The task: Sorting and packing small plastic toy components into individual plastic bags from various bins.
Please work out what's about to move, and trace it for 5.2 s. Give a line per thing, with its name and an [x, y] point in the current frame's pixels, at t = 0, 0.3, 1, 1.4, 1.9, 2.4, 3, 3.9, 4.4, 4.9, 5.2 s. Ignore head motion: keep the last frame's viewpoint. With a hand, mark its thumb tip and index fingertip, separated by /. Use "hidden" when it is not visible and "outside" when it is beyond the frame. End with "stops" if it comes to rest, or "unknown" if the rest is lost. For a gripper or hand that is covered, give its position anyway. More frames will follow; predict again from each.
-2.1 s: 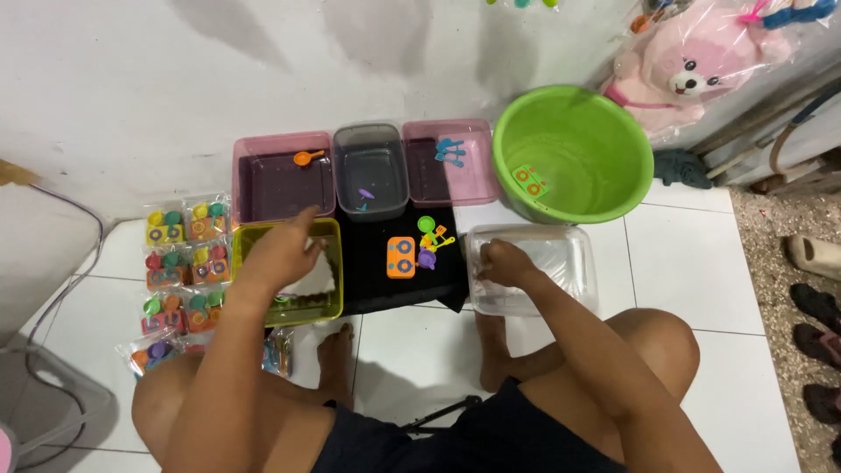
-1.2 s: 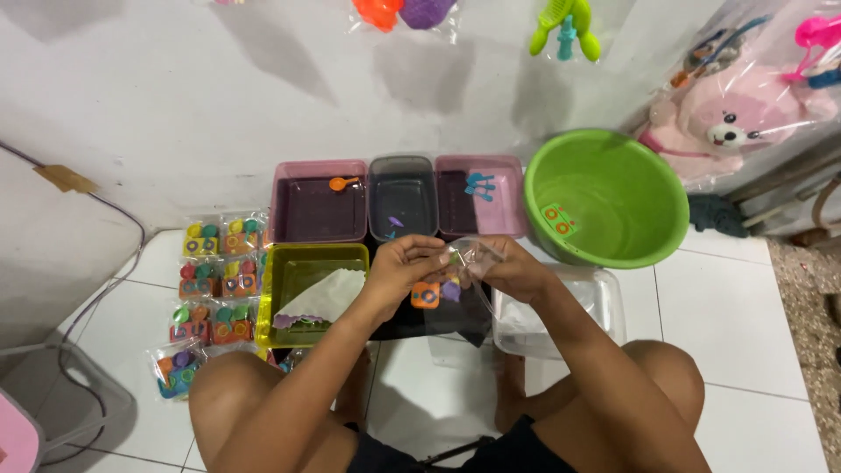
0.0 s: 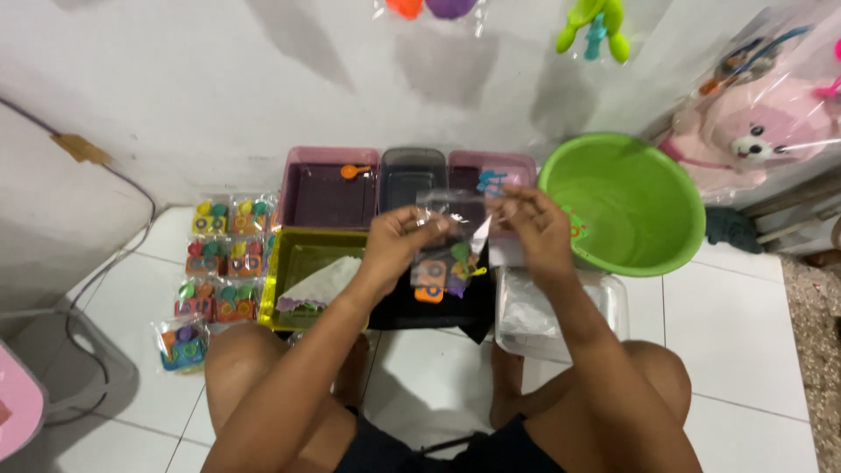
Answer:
clear plastic bag: [451, 236] [419, 210] [402, 198] [407, 188] [453, 237] [441, 245] [451, 255] [448, 257] [452, 263] stops
orange toy stove: [430, 281] [430, 281] [413, 277] [447, 236] [461, 232] [463, 239] [486, 200] [486, 203] [484, 205] [483, 209] [481, 220]
left hand: [446, 225]/[441, 218] [411, 200]/[408, 197] [395, 187]/[394, 183] [406, 193]/[402, 190] [474, 262]/[464, 217] [449, 225]/[445, 216] [457, 241]/[452, 229] [461, 246]/[454, 219] [459, 251]/[457, 232] stops
right hand: [511, 205]/[506, 188] [469, 254]/[463, 248] [419, 288]/[406, 259] [449, 239]/[444, 229] [468, 225]/[462, 224] [462, 251]/[458, 238] [483, 208]/[479, 187] [472, 233]/[478, 183] [484, 215]/[496, 159] [490, 211]/[494, 168] [487, 220]/[483, 178]

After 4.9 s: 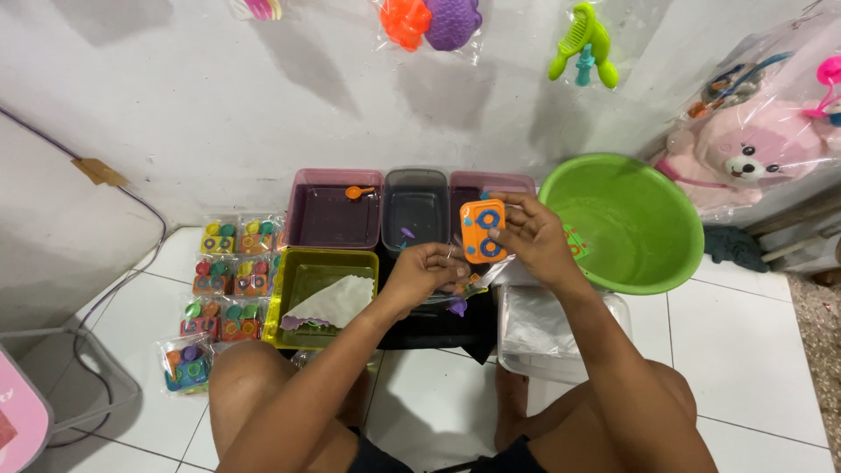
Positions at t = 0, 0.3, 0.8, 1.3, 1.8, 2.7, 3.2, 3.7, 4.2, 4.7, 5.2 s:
clear plastic bag: [460, 282] [460, 283] [459, 283] [458, 289] [456, 284] [460, 269] [462, 258] [474, 249] [477, 252] stops
orange toy stove: [484, 231] [482, 242] [484, 253] [482, 256] [479, 254] [466, 250] [459, 250] [468, 248] [471, 249] [473, 258] [473, 278]
left hand: [464, 275]/[461, 255] [464, 272]/[461, 253] [464, 273]/[462, 254] [469, 274]/[466, 259] [463, 267]/[460, 248] [470, 271]/[467, 253] [467, 267]/[461, 249] [471, 280]/[467, 258] [473, 291]/[472, 270] stops
right hand: [491, 233]/[494, 191] [487, 242]/[483, 201] [488, 245]/[479, 213] [485, 241]/[474, 230] [477, 259]/[476, 230] [479, 247]/[488, 205] [476, 235]/[478, 233] [485, 230]/[487, 228] [483, 237]/[487, 232] [492, 239]/[496, 235] [496, 241]/[503, 239]

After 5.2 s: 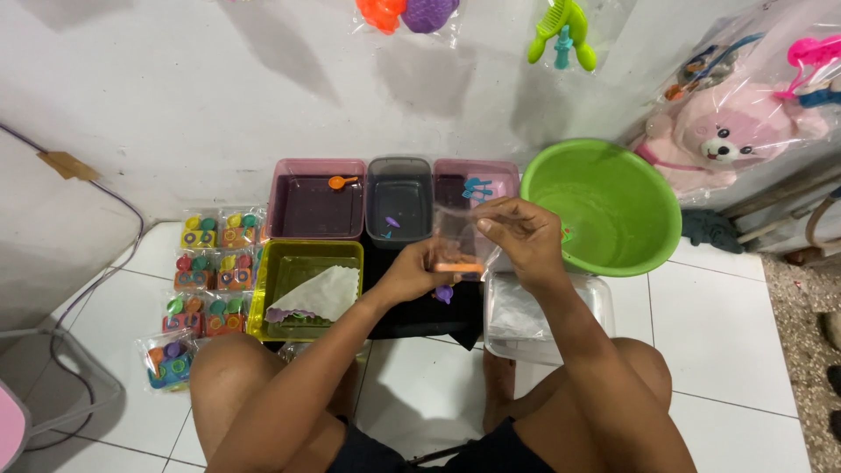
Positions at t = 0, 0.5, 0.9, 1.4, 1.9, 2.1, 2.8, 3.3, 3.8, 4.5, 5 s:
clear plastic bag: [460, 242] [452, 243] [428, 220] [411, 209] [415, 210] [419, 211] [420, 214] [424, 213] [422, 212] [425, 197] [433, 212]
orange toy stove: [457, 264] [447, 266] [404, 260] [390, 249] [389, 250] [391, 251] [390, 252] [392, 252] [393, 255] [424, 255] [446, 255]
yellow and orange toy utensils: [454, 275] [454, 275] [454, 275] [445, 273] [437, 272] [438, 272] [436, 268] [436, 269] [438, 268] [429, 210] [427, 216]
green toy pan: [447, 260] [447, 260] [447, 260] [447, 260] [426, 263] [419, 256] stops
left hand: [456, 281]/[457, 253] [438, 245]/[442, 237] [411, 221]/[414, 214] [390, 207]/[395, 200] [395, 209]/[398, 202] [396, 210]/[400, 204] [398, 212]/[402, 207] [400, 213]/[404, 208] [402, 214]/[406, 210] [410, 229]/[413, 214] [431, 234]/[393, 181]
right hand: [479, 225]/[486, 223] [473, 228]/[475, 214] [456, 263]/[453, 257] [462, 268]/[467, 268] [446, 277]/[452, 278] [449, 271]/[448, 268] [450, 266]/[450, 265] [454, 272]/[453, 273] [454, 271]/[451, 270] [432, 234]/[437, 220] [450, 235]/[446, 236]

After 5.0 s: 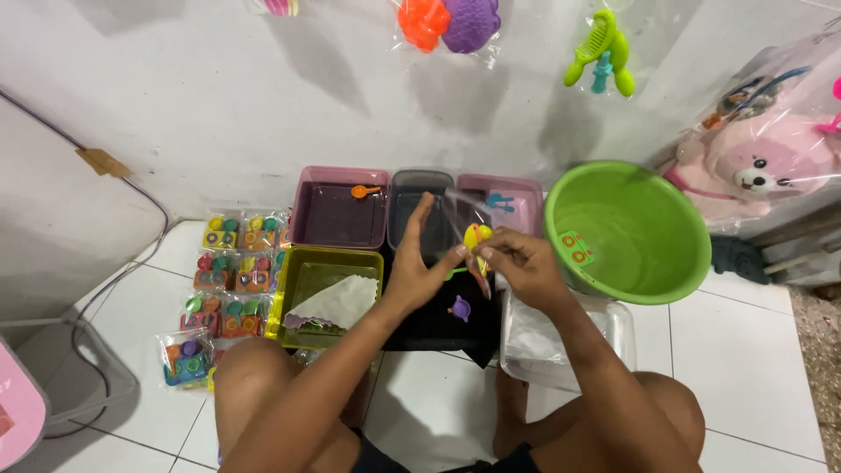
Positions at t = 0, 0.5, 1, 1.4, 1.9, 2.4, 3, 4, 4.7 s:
clear plastic bag: [467, 230] [458, 256] [474, 258] [484, 260] [475, 272] [472, 266] [475, 253] [480, 215] [502, 238]
orange toy stove: [478, 273] [439, 305] [444, 302] [456, 299] [453, 311] [457, 296] [458, 291] [467, 271] [472, 294]
yellow and orange toy utensils: [477, 240] [512, 222] [541, 207] [512, 222] [501, 233] [490, 244] [475, 261] [487, 216] [503, 246]
left hand: [464, 252]/[428, 197] [449, 237]/[452, 230] [467, 250]/[469, 242] [473, 257]/[476, 251] [471, 254]/[476, 246] [463, 246]/[472, 239] [448, 231]/[458, 227] [465, 274]/[468, 220] [462, 274]/[482, 257]
right hand: [483, 254]/[479, 254] [521, 231]/[504, 229] [534, 224]/[578, 169] [502, 235]/[515, 200] [494, 241]/[504, 215] [488, 247]/[492, 227] [480, 266]/[488, 216] [473, 258]/[476, 249] [530, 207]/[514, 199]

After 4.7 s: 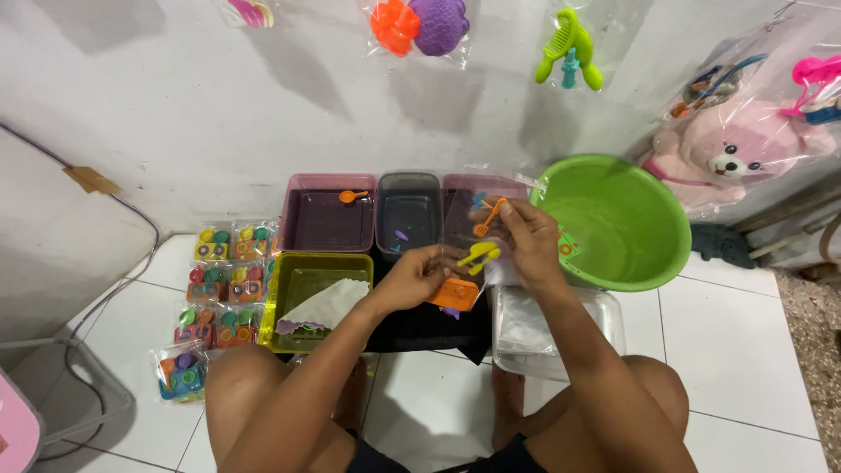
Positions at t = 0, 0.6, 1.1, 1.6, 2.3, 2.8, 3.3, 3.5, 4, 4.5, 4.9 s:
clear plastic bag: [481, 236] [499, 206] [482, 167] [461, 182] [465, 185] [475, 194] [475, 196] [478, 203] [476, 203] [475, 205] [468, 197]
orange toy stove: [455, 293] [473, 282] [467, 244] [453, 249] [450, 252] [454, 258] [457, 261] stops
yellow and orange toy utensils: [482, 244] [495, 237] [483, 193] [467, 205] [467, 221] [475, 232] [469, 243] [465, 249] stops
left hand: [445, 274]/[463, 256] [465, 258]/[479, 240] [463, 234]/[465, 197] [446, 245]/[450, 216] [443, 248]/[451, 229] [443, 250]/[456, 233] [443, 248]/[456, 231] [445, 248]/[457, 233] [445, 243]/[458, 230] [448, 242]/[460, 229] [449, 253]/[459, 231]
right hand: [505, 205]/[490, 198] [516, 180]/[513, 171] [490, 214]/[495, 201] [478, 224]/[482, 205] [488, 211]/[486, 200] [496, 209]/[489, 209] [492, 211]/[495, 204] [482, 224]/[489, 216] [490, 213]/[492, 197] [487, 217]/[488, 205] [483, 220]/[482, 212]

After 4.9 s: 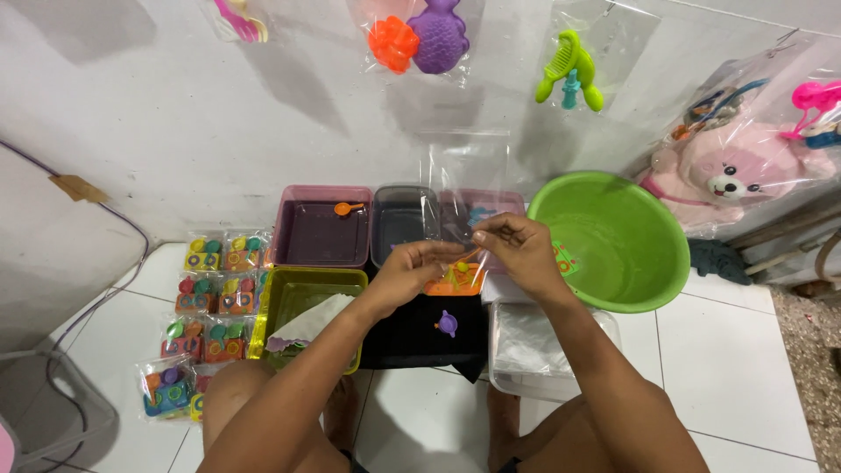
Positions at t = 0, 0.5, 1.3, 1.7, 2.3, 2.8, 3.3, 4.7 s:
clear plastic bag: [464, 213] [440, 209] [439, 212] [457, 206] [456, 207] [455, 213] [453, 218] [419, 196]
orange toy stove: [455, 280] [451, 274] [450, 276] [450, 276] [448, 273] [448, 274] [444, 278] [410, 266]
yellow and orange toy utensils: [461, 268] [454, 259] [452, 262] [455, 263] [455, 261] [452, 265] [446, 272] [410, 262]
left hand: [444, 269]/[454, 246] [441, 260]/[447, 251] [440, 256]/[446, 250] [437, 245]/[452, 240] [433, 241]/[449, 235] [434, 242]/[451, 234] [436, 245]/[449, 239] [400, 236]/[412, 226]
right hand: [478, 236]/[478, 228] [481, 231]/[483, 226] [466, 240]/[470, 223] [479, 237]/[482, 229] [478, 237]/[481, 228] [472, 247]/[478, 230] [456, 260]/[463, 247] [437, 322]/[437, 322]

